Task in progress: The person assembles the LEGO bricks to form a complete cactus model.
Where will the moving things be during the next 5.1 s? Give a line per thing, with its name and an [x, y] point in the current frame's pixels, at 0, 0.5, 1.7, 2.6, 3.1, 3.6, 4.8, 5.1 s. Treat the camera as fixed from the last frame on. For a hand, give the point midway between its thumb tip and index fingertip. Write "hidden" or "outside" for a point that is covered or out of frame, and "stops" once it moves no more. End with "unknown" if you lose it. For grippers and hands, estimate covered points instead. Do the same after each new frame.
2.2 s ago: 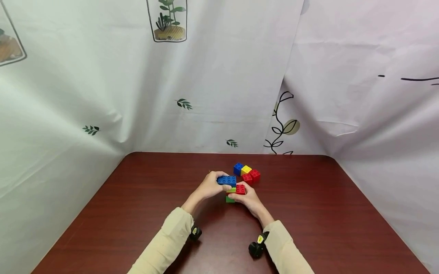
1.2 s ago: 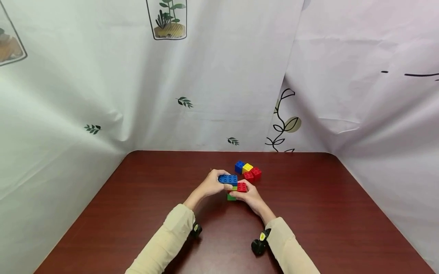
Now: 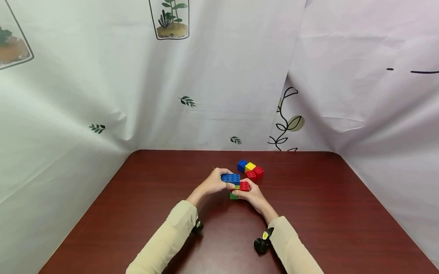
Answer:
right hand: [232, 189] [233, 190] [233, 190] [233, 190] [233, 190] [233, 190] [246, 183] [255, 176]

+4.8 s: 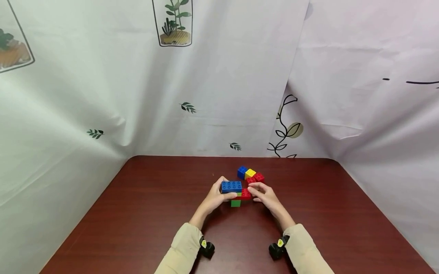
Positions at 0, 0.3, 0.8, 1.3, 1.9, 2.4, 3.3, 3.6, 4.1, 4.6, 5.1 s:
red square LEGO brick: [259, 177] [259, 177] [259, 177] [259, 177] [259, 179] [261, 177] [258, 170] [253, 169] [245, 169] [234, 170] [229, 173]
right hand: [247, 189] [256, 182] [259, 178] [258, 178] [256, 179] [258, 176] [253, 170] [250, 168] [241, 166] [230, 166] [225, 169]

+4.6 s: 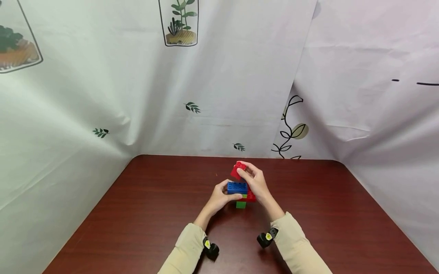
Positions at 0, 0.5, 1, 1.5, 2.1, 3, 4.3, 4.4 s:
red square LEGO brick: [239, 170] [233, 173] [230, 177] [231, 177] [230, 179] stops
right hand: [235, 167] [229, 170] [225, 174] [226, 175] [225, 177] stops

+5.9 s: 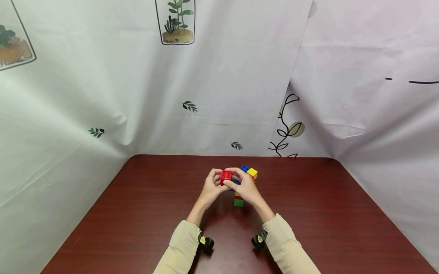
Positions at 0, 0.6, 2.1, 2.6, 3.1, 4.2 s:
LEGO cactus model of green, red and blue bricks: [237, 195] [237, 194] [236, 190] [231, 189] [226, 192] [222, 194]
red square LEGO brick: [226, 177] [226, 177] [222, 177] [217, 176] [213, 177] [208, 178]
left hand: [225, 180] [224, 177] [219, 174] [215, 174] [210, 175] [205, 177]
right hand: [222, 177] [223, 176] [237, 167] [238, 173] [233, 180] [225, 184]

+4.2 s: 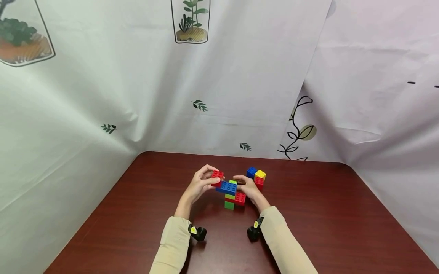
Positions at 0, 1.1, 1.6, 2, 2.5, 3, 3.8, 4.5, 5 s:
lime green LEGO brick: [233, 183] [234, 183] [240, 179] [240, 178] [246, 178] [249, 179] [244, 185] stops
right hand: [233, 185] [233, 185] [237, 180] [236, 178] [241, 178] [244, 175] [241, 182] stops

